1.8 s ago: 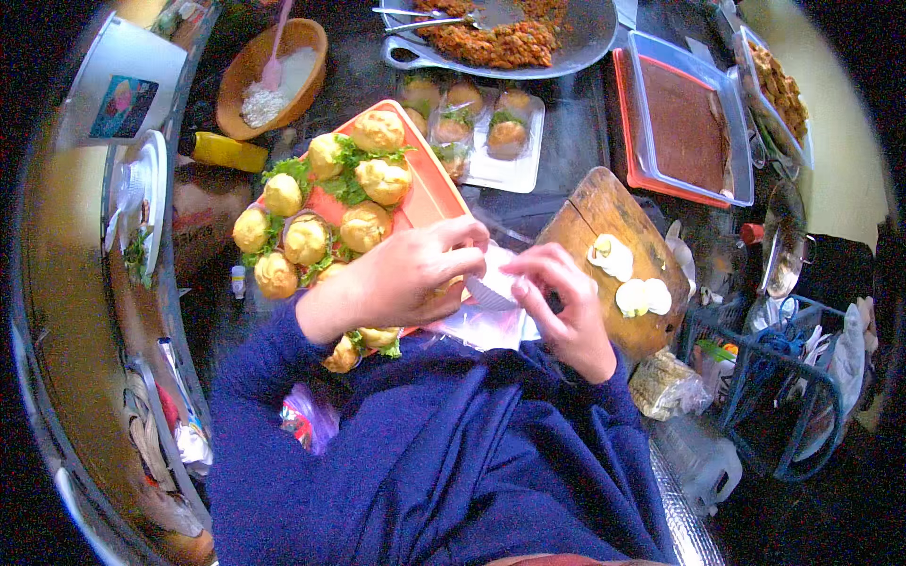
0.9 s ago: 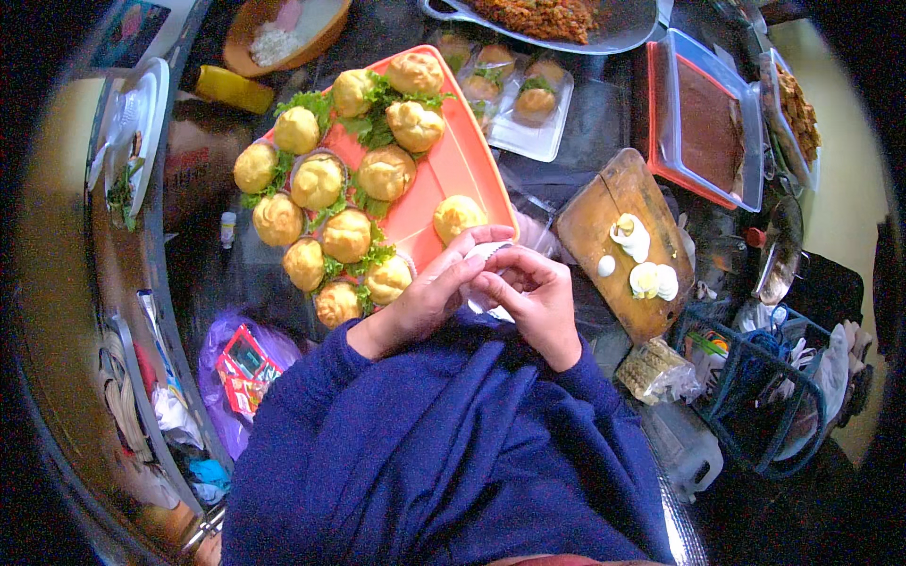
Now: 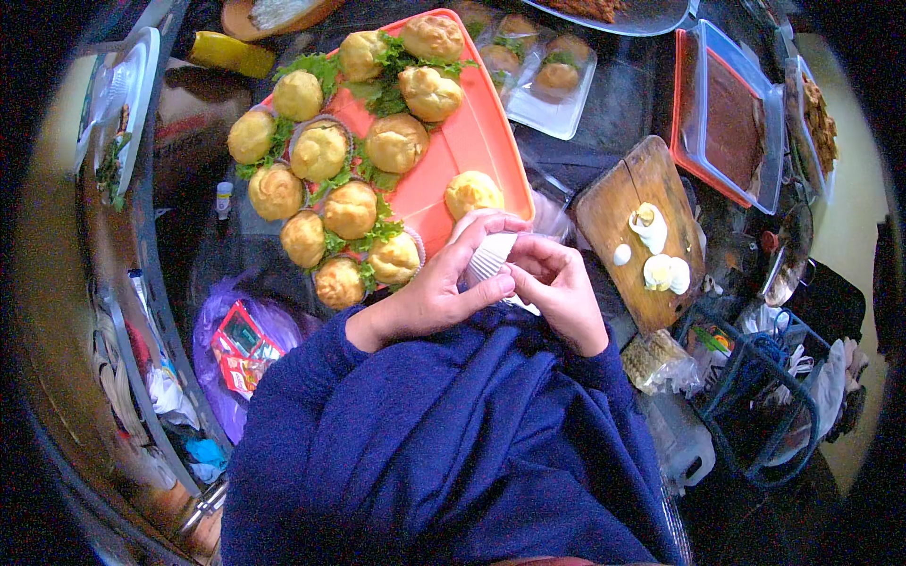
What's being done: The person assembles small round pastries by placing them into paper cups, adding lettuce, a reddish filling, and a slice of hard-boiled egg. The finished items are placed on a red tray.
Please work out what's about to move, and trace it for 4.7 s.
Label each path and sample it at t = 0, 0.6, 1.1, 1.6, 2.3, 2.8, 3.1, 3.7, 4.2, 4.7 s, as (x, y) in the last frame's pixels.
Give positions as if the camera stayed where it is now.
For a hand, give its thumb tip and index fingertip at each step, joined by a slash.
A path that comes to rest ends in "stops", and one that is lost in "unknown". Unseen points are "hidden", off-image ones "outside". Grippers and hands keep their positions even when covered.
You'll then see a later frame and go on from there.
stack of white paper cups: (490, 260) (479, 266) (476, 261) (472, 273) (465, 287) (463, 285) (478, 287) (487, 290) (446, 285) (408, 289)
single white paper cup: hidden hidden (528, 248) (524, 258) (523, 268) (531, 269) (547, 297) (563, 285) (502, 291) (461, 292)
left hand: (513, 284)/(519, 222) (499, 286)/(505, 226) (504, 274)/(508, 232) (502, 280)/(504, 247) (509, 304)/(509, 268) (500, 285)/(506, 261) (516, 304)/(524, 264) (516, 290)/(527, 266) (480, 313)/(510, 255) (430, 317)/(473, 261)
right hand: (502, 268)/(498, 257) (492, 286)/(498, 276) (519, 283)/(525, 266) (521, 276)/(524, 266) (518, 281)/(516, 273) (528, 282)/(540, 271) (571, 287)/(587, 281) (592, 269)/(596, 270) (565, 204)/(547, 199) (459, 225)/(490, 189)

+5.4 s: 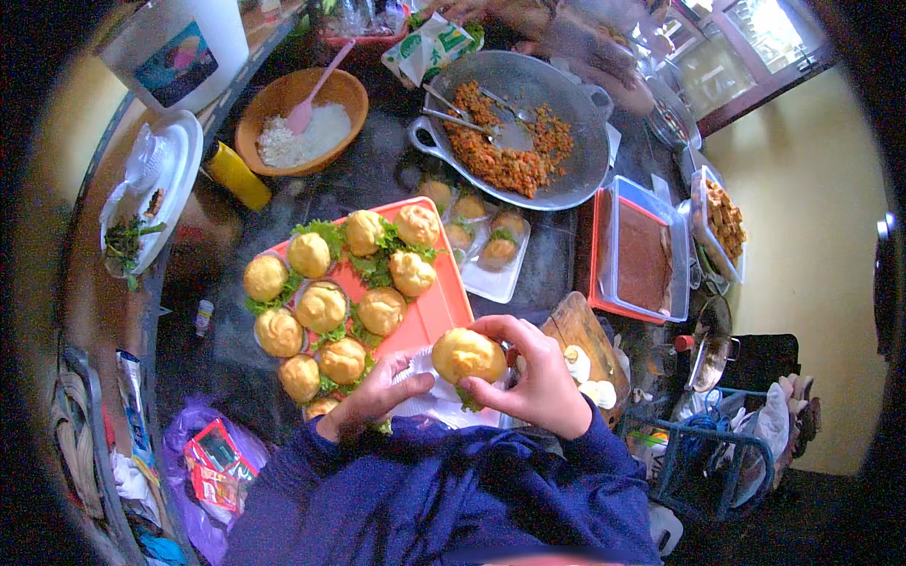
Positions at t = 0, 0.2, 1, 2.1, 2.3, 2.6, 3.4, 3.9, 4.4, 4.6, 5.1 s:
stack of white paper cups: (412, 393) (408, 400) (405, 403) (408, 403) (405, 398) (387, 396) (308, 407) (253, 401) (257, 402) (260, 403) (266, 402)
single white paper cup: (442, 382) (431, 357) (434, 384) (441, 370) (432, 357) (411, 350) (312, 333) (240, 316) (243, 316) (250, 316) (253, 315)
round pastry with lettuce: (469, 357) (462, 366) (450, 376) (446, 361) (437, 349) (424, 345) (311, 350) (235, 340) (236, 340) (243, 340) (251, 340)
white paper tissue: hidden hidden hidden hidden hidden (426, 20) (507, 56) (461, 308) (454, 324) (465, 313) (435, 314)
left hand: (430, 377)/(451, 358) (424, 369)/(445, 366) (420, 362)/(453, 361) (417, 355)/(448, 354) (418, 360)/(440, 331) (401, 371)/(426, 329) (272, 379)/(306, 325) (205, 378)/(224, 327) (201, 376)/(227, 328) (212, 379)/(231, 329) (217, 378)/(238, 325)
right hand: (467, 382)/(475, 331) (466, 391)/(462, 340) (474, 396)/(446, 356) (456, 361)/(440, 329) (447, 348)/(425, 321) (505, 87)/(499, 93) (534, 41)/(535, 42) (433, 349)/(430, 320) (444, 365)/(430, 344) (453, 345)/(450, 331) (417, 352)/(404, 330)

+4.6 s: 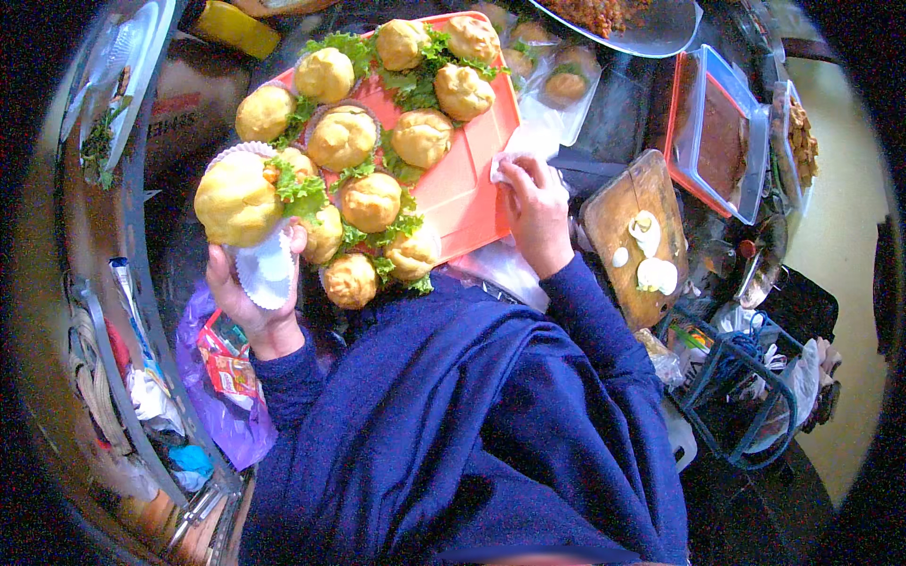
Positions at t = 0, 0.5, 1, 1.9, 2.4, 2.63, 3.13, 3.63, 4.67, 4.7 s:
stack of white paper cups: (265, 272) (271, 270) (315, 271) (376, 280) (431, 278) (438, 277) (446, 281) (439, 292) (444, 271) (445, 270)
single white paper cup: (246, 167) (249, 165) (318, 162) (395, 190) (467, 204) (478, 204) (492, 226) (498, 236) (481, 198) (482, 197)
round pastry with lettuce: (239, 198) (248, 195) (314, 192) (400, 209) (474, 221) (483, 222) (493, 240) (496, 250) (478, 218) (478, 215)
white paper tissue: (527, 149) (488, 148) (510, 192) (538, 196) (564, 266) (558, 274) (544, 283) (542, 294) (561, 281) (558, 282)
left hand: (203, 256)/(227, 189) (207, 254)/(233, 182) (260, 241)/(306, 176) (368, 240)/(394, 183) (453, 247)/(474, 190) (465, 250)/(482, 192) (481, 250)/(496, 214) (468, 268)/(484, 225) (473, 230)/(481, 188) (472, 227)/(478, 183)
right hand: (507, 188)/(504, 170) (461, 194)/(447, 166) (492, 232)/(486, 221) (520, 226)/(514, 221) (517, 252)/(523, 205) (516, 246)/(526, 201) (503, 263)/(516, 221) (510, 254)/(506, 229) (550, 235)/(543, 216) (543, 248)/(545, 223)

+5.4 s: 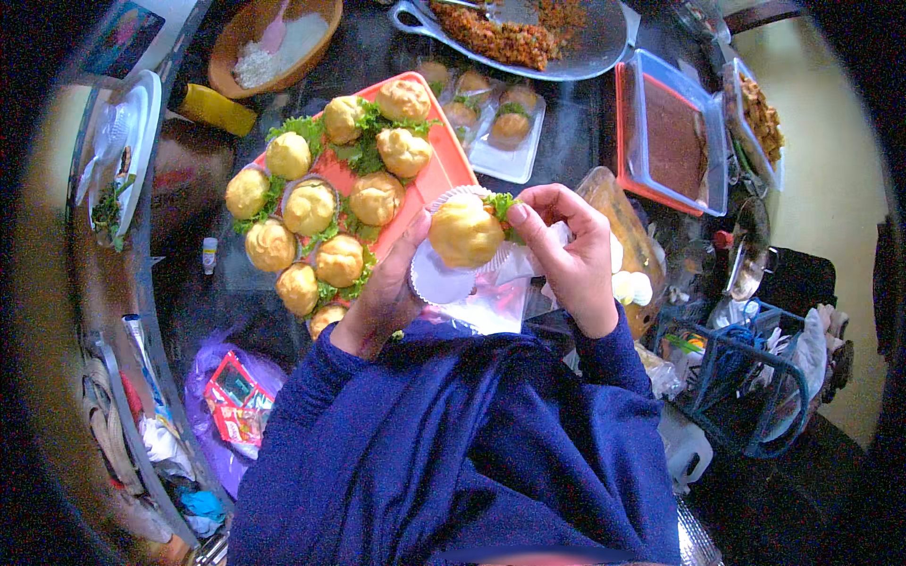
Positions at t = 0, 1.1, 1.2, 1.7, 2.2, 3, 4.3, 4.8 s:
stack of white paper cups: (440, 276) (459, 248) (457, 246) (448, 246) (452, 249) (456, 260) stops
single white paper cup: (467, 226) (477, 208) (474, 207) (464, 206) (470, 208) (471, 219) (474, 225) (470, 219)
round pastry with lettuce: (467, 231) (474, 213) (471, 211) (464, 210) (472, 214) (473, 228) (476, 232) (470, 223)
white paper tissue: (555, 238) (547, 198) (546, 194) (537, 183) (540, 195) (535, 203) (518, 199) (546, 211)
left hand: (419, 210)/(473, 203) (457, 178)/(489, 175) (455, 177)/(487, 174) (453, 177)/(476, 171) (463, 183)/(484, 178) (462, 198)/(486, 188) (469, 197)/(493, 191) (457, 193)/(482, 189)
right hand: (513, 211)/(512, 208) (506, 188)/(512, 169) (502, 191)/(507, 173) (496, 188)/(501, 173) (504, 186)/(497, 168) (506, 195)/(506, 183) (489, 190)/(489, 180) (517, 203)/(500, 170)

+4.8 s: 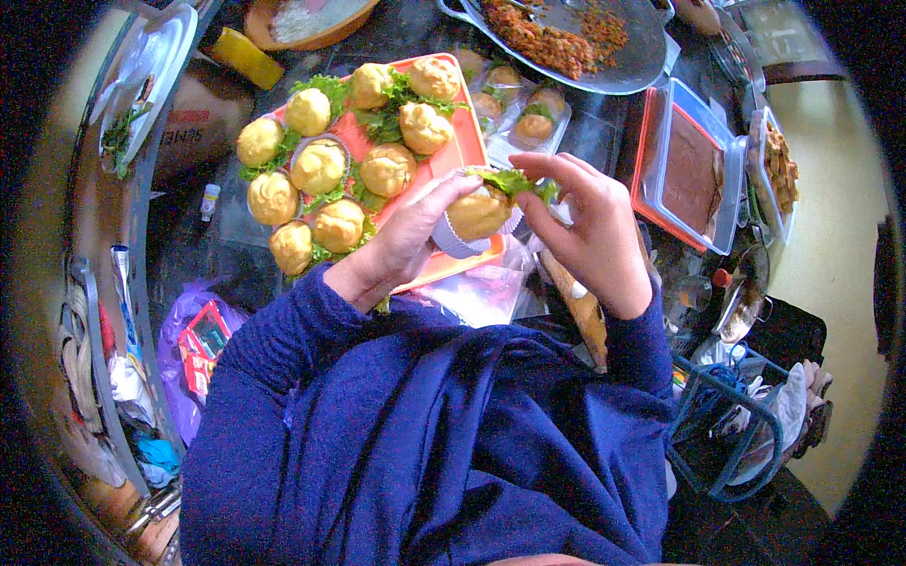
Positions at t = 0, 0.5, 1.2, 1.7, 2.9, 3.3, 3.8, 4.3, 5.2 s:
stack of white paper cups: (457, 242) (456, 237) (456, 237) (454, 233) (455, 240) (455, 240) (453, 251) (454, 254) (457, 263)
round pastry with lettuce: (478, 209) (475, 208) (475, 205) (479, 205) (476, 209) (475, 212) (482, 208) (479, 209) (492, 222)
white paper tissue: (558, 211) (546, 214) (550, 210) (572, 207) (544, 220) (540, 225) (542, 224) (541, 223) (549, 236)
left hand: (471, 178)/(496, 179) (463, 170)/(495, 179) (459, 166)/(495, 173) (448, 177)/(488, 183) (448, 184)/(488, 189) (450, 184)/(486, 189) (466, 206)/(486, 178) (470, 211)/(483, 178) (481, 224)/(497, 190)
right hand: (530, 198)/(519, 162) (523, 204)/(531, 182) (523, 208)/(530, 185) (537, 198)/(542, 181) (517, 209)/(530, 198) (511, 221)/(517, 205) (519, 214)/(522, 203) (515, 213)/(523, 202) (526, 226)/(527, 215)

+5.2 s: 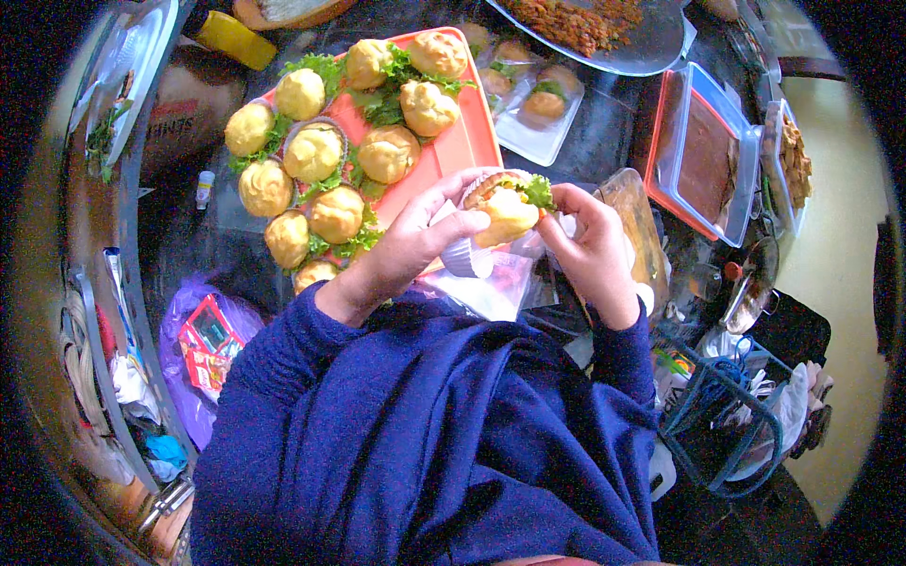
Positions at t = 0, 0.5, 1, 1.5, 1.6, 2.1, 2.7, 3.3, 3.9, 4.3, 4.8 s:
stack of white paper cups: (464, 256) (460, 242) (390, 216) (419, 241) (431, 250) (451, 273) (443, 259) (441, 239) (439, 240) (421, 233) (415, 230)
single white paper cup: (493, 198) (493, 195) (428, 183) (459, 190) (476, 201) (489, 222) (485, 210) (481, 200) (474, 210) (452, 191) (444, 187)
round pastry with lettuce: (501, 211) (499, 208) (438, 174) (468, 202) (478, 212) (497, 236) (489, 231) (483, 207) (479, 213) (456, 194) (449, 190)
white paper tissue: (562, 226) (561, 225) (518, 148) (550, 190) (568, 202) (550, 218) hidden hidden hidden (568, 229) (661, 153)
left hand: (491, 216)/(507, 176) (468, 191)/(496, 174) (381, 148)/(449, 146) (430, 181)/(460, 157) (453, 194)/(482, 165) (489, 233)/(506, 205) (476, 221)/(493, 201) (473, 206)/(497, 179) (464, 206)/(491, 183) (434, 194)/(463, 165) (426, 186)/(453, 153)
right hand: (537, 215)/(538, 202) (540, 211)/(538, 197) (507, 155)/(507, 155) (521, 195)/(540, 171) (535, 196)/(553, 179) (528, 210)/(527, 199) (500, 205)/(497, 190) (536, 173)/(539, 153) (553, 208)/(538, 192) (584, 207)/(579, 178) (706, 152)/(689, 132)

